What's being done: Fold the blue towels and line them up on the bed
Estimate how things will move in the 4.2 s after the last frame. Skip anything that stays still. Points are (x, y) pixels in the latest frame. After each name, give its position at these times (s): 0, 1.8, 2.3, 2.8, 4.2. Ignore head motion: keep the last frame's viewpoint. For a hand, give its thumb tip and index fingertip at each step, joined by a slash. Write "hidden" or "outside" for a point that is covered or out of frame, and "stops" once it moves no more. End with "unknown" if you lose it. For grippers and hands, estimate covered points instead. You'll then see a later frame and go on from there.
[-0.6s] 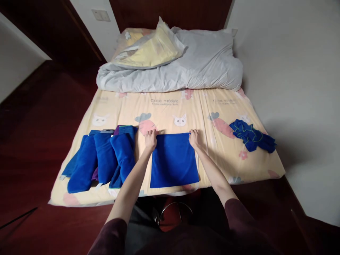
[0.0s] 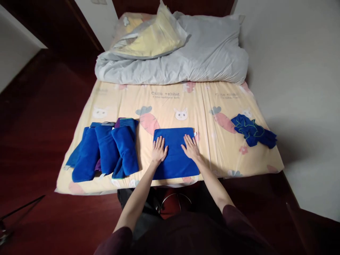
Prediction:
blue towel: (175, 152) (175, 159) (175, 157) (175, 162) (175, 158)
left hand: (168, 146)/(165, 137) (156, 179)/(152, 178) unknown
right hand: (181, 144)/(182, 135) (198, 177)/(198, 174) (196, 173)/(197, 176) (197, 179)/(198, 174) (195, 170)/(195, 167)

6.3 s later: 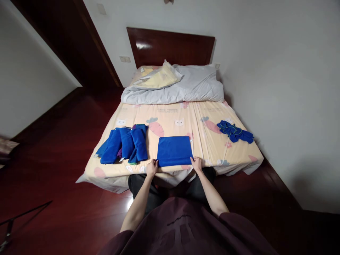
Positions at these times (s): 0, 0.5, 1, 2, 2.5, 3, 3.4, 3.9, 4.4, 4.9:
left hand: (158, 160)/(157, 162) (163, 165)/(166, 161) (162, 166)/(168, 160) (157, 170)/(163, 164) (158, 164)/(157, 163) (158, 163)/(157, 163) (156, 163)/(155, 163) (156, 164)/(155, 163) (162, 167)/(164, 161) (160, 165)/(165, 159)
right hand: (190, 157)/(192, 161) (188, 161)/(185, 158) (187, 164)/(182, 158) (190, 165)/(185, 161) (190, 161)/(190, 160) (190, 159)/(191, 160) (190, 159)/(192, 163) (190, 158)/(192, 162) (188, 163)/(185, 159) (189, 163)/(182, 158)

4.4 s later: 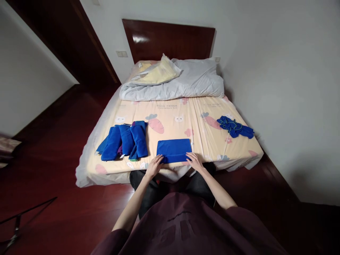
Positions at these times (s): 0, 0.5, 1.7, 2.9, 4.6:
left hand: (162, 163)/(164, 157) (160, 161)/(165, 155) (158, 160)/(157, 159) (158, 159)/(156, 160) (159, 156)/(157, 154)
right hand: (188, 159)/(185, 155) (189, 159)/(182, 154) (189, 156)/(190, 156) (189, 156)/(193, 157) (189, 153)/(190, 151)

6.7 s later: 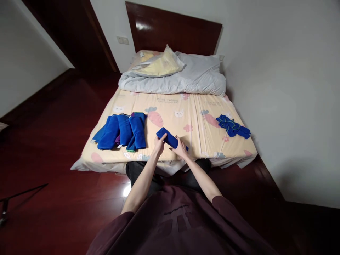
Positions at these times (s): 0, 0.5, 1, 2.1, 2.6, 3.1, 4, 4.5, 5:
blue towel: (171, 140) (157, 132) (149, 131) (148, 131) (149, 128) (150, 125) (145, 129) stops
left hand: (166, 134)/(165, 133) (158, 127)/(155, 123) (151, 129)/(149, 124) (152, 131)/(148, 127) (149, 134)/(131, 122) (156, 132)/(152, 125) (146, 128)/(148, 125) (160, 158)/(165, 146) (164, 176)/(166, 175)
right hand: (172, 148)/(176, 136) (153, 138)/(157, 134) (143, 138)/(148, 133) (145, 139)/(148, 133) unknown

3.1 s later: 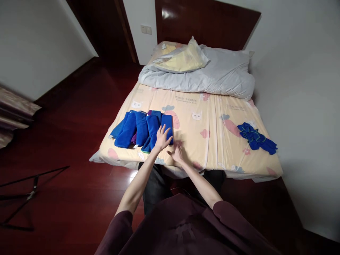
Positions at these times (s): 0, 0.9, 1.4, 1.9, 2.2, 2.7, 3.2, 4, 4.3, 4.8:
blue towel: (266, 145) (266, 145) (266, 145) (267, 143) (289, 139) (289, 147) (242, 161) (182, 182) (206, 185) (226, 185)
left hand: (173, 136)/(171, 128) (162, 129)/(164, 125) (174, 164)/(180, 152) (175, 183)/(177, 181) (181, 181)/(183, 178) (205, 180)/(207, 175) (214, 163)/(217, 161) (227, 179)/(225, 178) (220, 182)/(217, 179) (175, 176)/(179, 173)
right hand: (168, 151)/(174, 141) (165, 155)/(165, 142) unknown

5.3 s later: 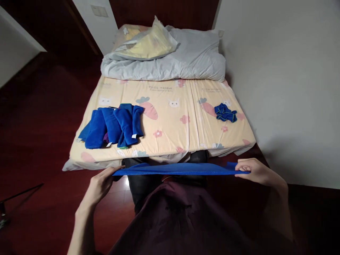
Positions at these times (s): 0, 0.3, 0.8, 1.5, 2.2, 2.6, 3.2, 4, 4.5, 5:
blue towel: (178, 169) (166, 175) (175, 163) (175, 153) (189, 153) (195, 118) (187, 127) (186, 132) (187, 129) (187, 129)
left hand: (114, 174)/(124, 167) (99, 176)/(100, 168) (106, 171)/(109, 169) (106, 154)/(116, 149) (134, 138)/(135, 140) (137, 101)/(140, 101) (149, 146)/(153, 143) (146, 152)/(150, 150) (171, 138)/(170, 132) (170, 139)/(170, 132)
right hand: (233, 174)/(239, 175) (234, 160)/(233, 161) (237, 151)/(241, 151) (249, 142)/(248, 141) (257, 141)/(258, 140) (255, 115)/(255, 112) (225, 138)/(224, 137) (224, 147)/(221, 146) (173, 137)/(170, 130) (186, 134)/(186, 129)

